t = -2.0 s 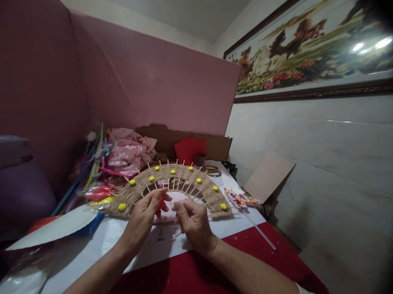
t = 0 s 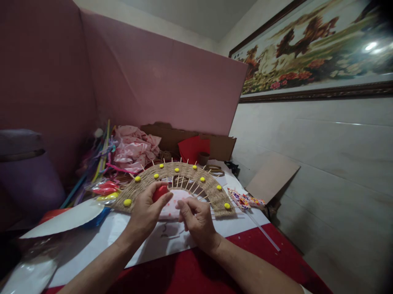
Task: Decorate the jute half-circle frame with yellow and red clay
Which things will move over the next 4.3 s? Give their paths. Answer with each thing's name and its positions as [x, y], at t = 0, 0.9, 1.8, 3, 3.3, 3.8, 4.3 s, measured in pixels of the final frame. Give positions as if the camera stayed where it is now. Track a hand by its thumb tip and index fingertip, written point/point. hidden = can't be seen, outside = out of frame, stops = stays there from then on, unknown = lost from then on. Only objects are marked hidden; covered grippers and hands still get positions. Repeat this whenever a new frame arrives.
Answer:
red clay lump: [160, 193] [168, 195] [171, 204] [174, 209] [171, 214] [174, 211] [168, 215]
left hand: [171, 193]/[169, 186] [169, 189]/[173, 188] [181, 202]/[176, 204] [180, 202]/[175, 207] [181, 205]/[175, 207] [178, 209]/[172, 209] [174, 207]/[169, 206]
right hand: [180, 202]/[180, 218] [175, 195]/[174, 197] [179, 209]/[178, 205] [178, 210]/[178, 208] [178, 209]/[177, 209] [177, 212]/[176, 212] [176, 211]/[179, 215]

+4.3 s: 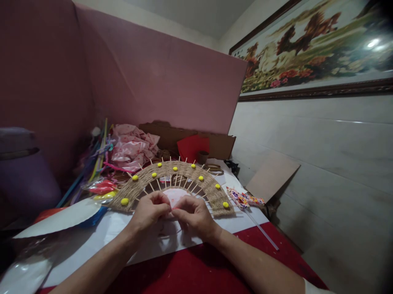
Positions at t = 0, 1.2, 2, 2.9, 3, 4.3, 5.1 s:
red clay lump: [166, 214] [163, 221] [163, 223] [160, 209] [160, 209] [163, 215] [165, 219]
left hand: [172, 206]/[167, 205] [180, 202]/[175, 213] [181, 200]/[175, 214] [169, 195]/[167, 203] [169, 196]/[167, 203] [175, 199]/[170, 205] [179, 205]/[177, 208]
right hand: [174, 211]/[176, 214] [176, 210]/[179, 207] [177, 208]/[178, 208] [183, 200]/[184, 203] [182, 199]/[184, 202] [179, 203]/[184, 205] [179, 204]/[184, 205]

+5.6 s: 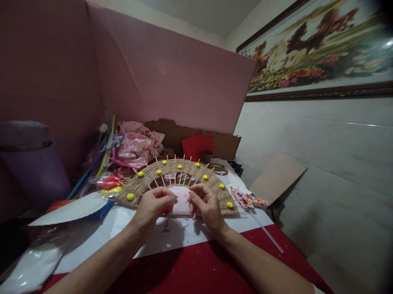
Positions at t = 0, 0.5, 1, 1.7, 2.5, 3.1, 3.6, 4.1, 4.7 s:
red clay lump: [166, 208] [166, 208] [162, 208] [168, 203] [166, 205] [175, 201] [177, 208] [176, 206] [174, 204]
left hand: [177, 199]/[174, 201] [175, 197]/[177, 197] [173, 198]/[173, 199] [177, 189]/[178, 195] [177, 189]/[173, 198] [181, 205]/[181, 196] [190, 214]/[185, 199] [188, 208]/[185, 201] [183, 206]/[179, 199]
right hand: [190, 192]/[191, 192] [190, 191]/[192, 196] [189, 193]/[190, 199] [189, 193]/[193, 202] [194, 188]/[188, 196] [190, 193]/[188, 193] [183, 202]/[183, 200] [184, 200]/[185, 205] [183, 200]/[184, 199]

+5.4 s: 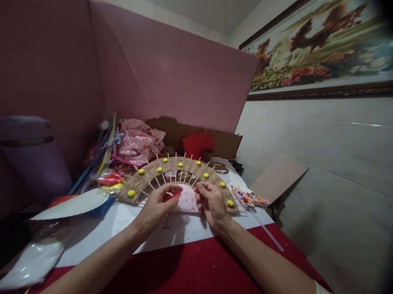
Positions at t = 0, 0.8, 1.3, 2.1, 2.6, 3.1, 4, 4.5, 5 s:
small red clay piece: [197, 189] [186, 195] [193, 194] [189, 197] [190, 193] [188, 195] [191, 192] [190, 193] [193, 193]
left hand: [181, 199]/[183, 192] [181, 197]/[184, 198] [181, 199]/[183, 199] [182, 201]/[185, 201] [181, 200]/[182, 199] [181, 200]/[183, 199] [181, 204]/[183, 205] stops
right hand: [198, 183]/[197, 188] [191, 189]/[192, 192] [196, 185]/[194, 194] [192, 189]/[191, 195] [191, 191]/[190, 193] [189, 194]/[187, 191] [194, 187]/[189, 189] [189, 192]/[190, 191] [197, 185]/[190, 198]

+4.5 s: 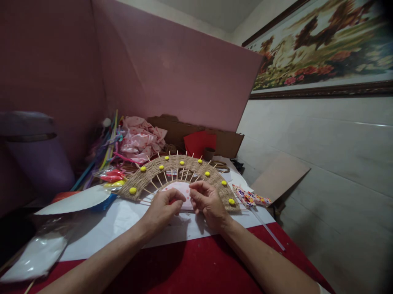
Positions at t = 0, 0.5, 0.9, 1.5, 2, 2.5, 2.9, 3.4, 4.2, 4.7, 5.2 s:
small red clay piece: [191, 191] [194, 191] [190, 192] [192, 191] [188, 193] [196, 190] [190, 192] [187, 198] [187, 195] [187, 194] [186, 198]
left hand: [182, 202]/[185, 204] [183, 203]/[185, 205] [184, 203]/[187, 207] [185, 204]/[188, 208] [185, 204]/[189, 208] [183, 206]/[189, 210] [185, 202]/[188, 207] [185, 195]/[187, 201] [184, 193]/[186, 202] [186, 198]/[191, 205] [188, 194]/[186, 205]
right hand: [191, 190]/[191, 188] [198, 183]/[191, 196] [191, 190]/[190, 188] [194, 187]/[188, 192] [189, 192]/[188, 189] [200, 181]/[191, 191] [191, 188]/[190, 187] [185, 199]/[186, 196] [185, 196]/[187, 197] [187, 195]/[188, 197] [185, 199]/[185, 198]

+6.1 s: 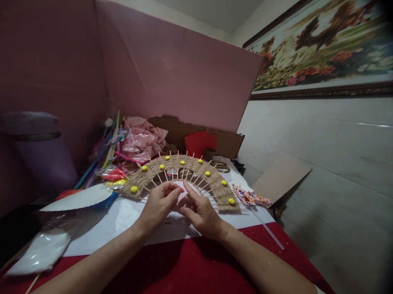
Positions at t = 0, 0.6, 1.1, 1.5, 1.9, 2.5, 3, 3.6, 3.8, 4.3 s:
small red clay piece: [184, 191] [183, 191] [185, 193] [186, 192] [186, 193] [227, 175] [240, 201] [237, 203] stops
left hand: [183, 188]/[181, 193] [186, 188]/[181, 199] [185, 187]/[183, 201] [185, 187]/[183, 200] [187, 189]/[181, 201] [190, 192]/[189, 192] [216, 204]/[214, 202] [219, 203]/[218, 204] stops
right hand: [180, 210]/[181, 179] [182, 204]/[180, 181] [187, 195]/[184, 195] [187, 195]/[185, 195] [187, 197]/[185, 195] [226, 179]/[225, 179] [242, 202]/[241, 203] [237, 204]/[239, 207] [237, 204]/[239, 207] [233, 205]/[237, 206]

